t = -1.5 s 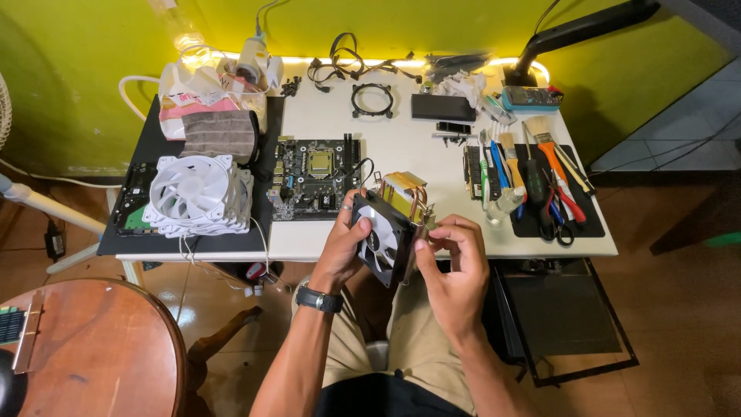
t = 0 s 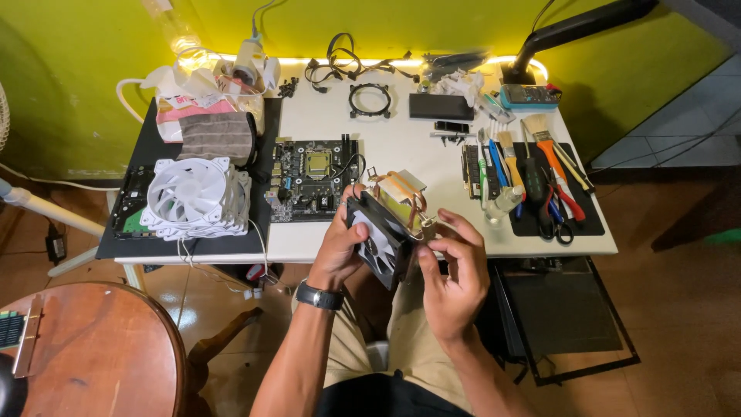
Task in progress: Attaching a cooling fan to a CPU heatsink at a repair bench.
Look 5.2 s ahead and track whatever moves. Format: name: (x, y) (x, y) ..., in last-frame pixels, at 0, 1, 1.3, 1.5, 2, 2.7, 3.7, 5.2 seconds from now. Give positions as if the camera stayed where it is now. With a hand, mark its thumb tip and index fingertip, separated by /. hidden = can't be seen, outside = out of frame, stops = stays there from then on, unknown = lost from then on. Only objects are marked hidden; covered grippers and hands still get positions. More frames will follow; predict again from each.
CPU heatsink with black-framed cooling fan: (388, 229) (399, 223) (400, 219) (398, 217) (396, 220) (395, 225) (396, 218) (391, 213)
left hand: (364, 225)/(367, 197) (385, 212)/(367, 194) (391, 201)/(379, 196) (382, 197)/(379, 197) (385, 202)/(381, 198) (384, 207)/(381, 201) (379, 201)/(379, 196) (369, 200)/(374, 197)
right hand: (423, 241)/(433, 244) (432, 238)/(435, 225) (449, 230)/(443, 224) (452, 228)/(451, 222) (426, 226)/(432, 218) (422, 235)/(423, 225) (420, 234)/(423, 227) (413, 239)/(421, 238)

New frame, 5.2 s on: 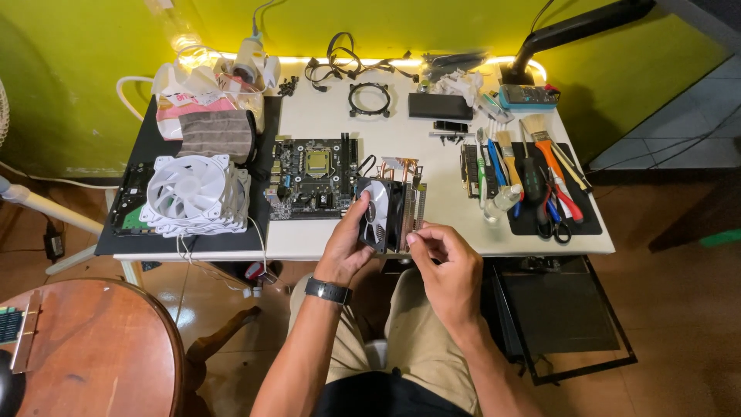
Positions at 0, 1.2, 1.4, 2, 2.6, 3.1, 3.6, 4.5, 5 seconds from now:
CPU heatsink with black-framed cooling fan: (390, 211) (401, 203) (401, 203) (399, 216) (406, 225) (406, 230) (404, 226) (399, 220) (410, 198)
left hand: (368, 198)/(374, 195) (388, 185)/(385, 201) (389, 183)/(386, 197) (380, 210)/(373, 188) (384, 233)/(367, 191) (381, 246)/(362, 195) (377, 234)/(363, 188) (368, 196)/(374, 200) (387, 216)/(374, 168)
right hand: (412, 236)/(420, 236) (434, 224)/(430, 213) (434, 222)/(429, 212) (439, 226)/(448, 200) (452, 237)/(457, 224) (439, 245)/(453, 222) (453, 245)/(462, 222) (452, 212)/(457, 194) (441, 215)/(448, 185)

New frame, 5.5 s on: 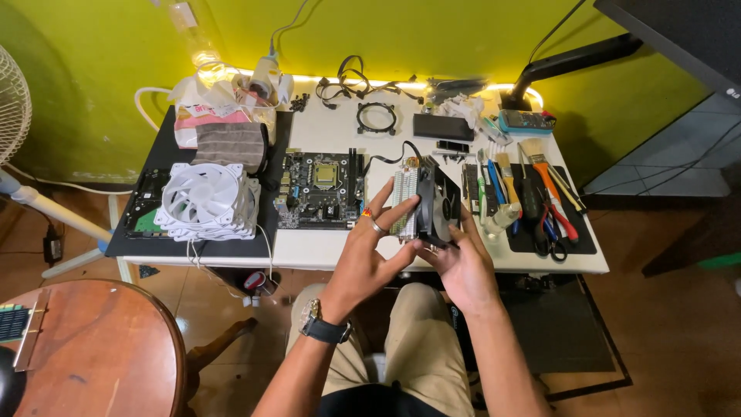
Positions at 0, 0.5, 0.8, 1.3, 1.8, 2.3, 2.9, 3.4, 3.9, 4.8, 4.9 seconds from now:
CPU heatsink with black-framed cooling fan: (424, 203) (428, 209) (419, 213) (426, 209) (428, 214) (431, 219) (435, 206) (436, 212) (434, 214) (375, 212) (369, 208)
left hand: (419, 242)/(416, 191) (406, 226)/(393, 195) (380, 220)/(383, 205) (413, 223)/(397, 189) (430, 256)/(419, 190) (402, 215)/(392, 178) (406, 228)/(395, 202) (387, 226)/(389, 211) (377, 218)/(394, 203) (344, 205)/(358, 206) (321, 206)/(348, 216)
right hand: (452, 224)/(449, 203) (451, 233)/(465, 201) (441, 235)/(454, 202) (452, 226)/(457, 199) (463, 227)/(432, 225) (483, 222)/(436, 245) (430, 248)/(467, 200) (453, 240)/(471, 212) (437, 249)/(471, 208) (411, 252)/(407, 241) (417, 255)/(411, 255)

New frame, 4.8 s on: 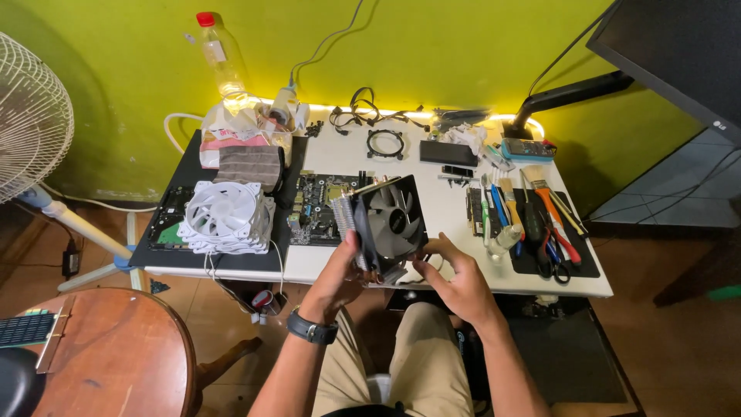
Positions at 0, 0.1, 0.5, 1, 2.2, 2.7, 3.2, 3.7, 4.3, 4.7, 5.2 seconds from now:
CPU heatsink with black-framed cooling fan: (382, 226) (377, 222) (355, 217) (364, 213) (416, 231) (442, 244) (452, 237) (425, 242) (386, 228) (373, 224) (374, 224)
left hand: (354, 217)/(366, 221) (332, 218)/(356, 231) (304, 208)/(372, 221) (363, 243)/(346, 198) (417, 284)/(384, 189) (434, 285)/(431, 229) (441, 274)/(441, 242) (416, 261)/(401, 236) (345, 210)/(376, 217) (333, 209)/(371, 217) (365, 214)/(356, 212)
right hand: (415, 264)/(412, 254) (422, 266)/(416, 266) (465, 249)/(451, 254) (459, 262)/(461, 219) (421, 278)/(424, 238) (430, 288)/(440, 261) (440, 272)/(447, 261) (444, 270)/(459, 210) (447, 262)/(452, 228) (467, 239)/(461, 234) (385, 264)/(393, 226)

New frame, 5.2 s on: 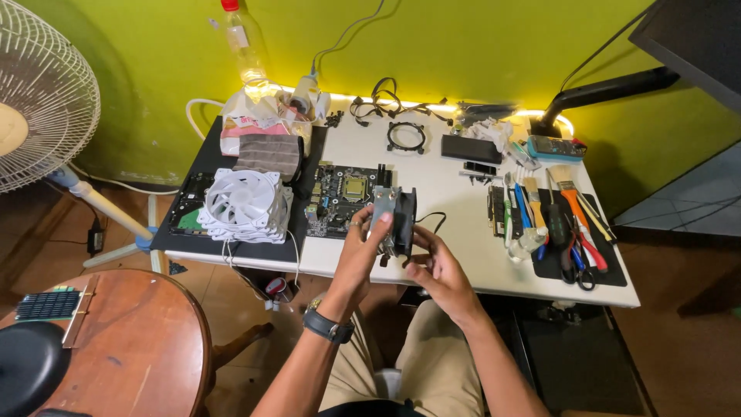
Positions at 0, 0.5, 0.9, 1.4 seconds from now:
CPU heatsink with black-framed cooling fan: (395, 222) (424, 169) (446, 176) (463, 192)
left hand: (387, 212)/(376, 209) (382, 173)/(390, 156) (364, 175)/(377, 159) (332, 209)/(329, 192)
right hand: (406, 265)/(415, 225) (423, 191)/(422, 164) (482, 193)/(435, 175) (467, 182)/(470, 187)

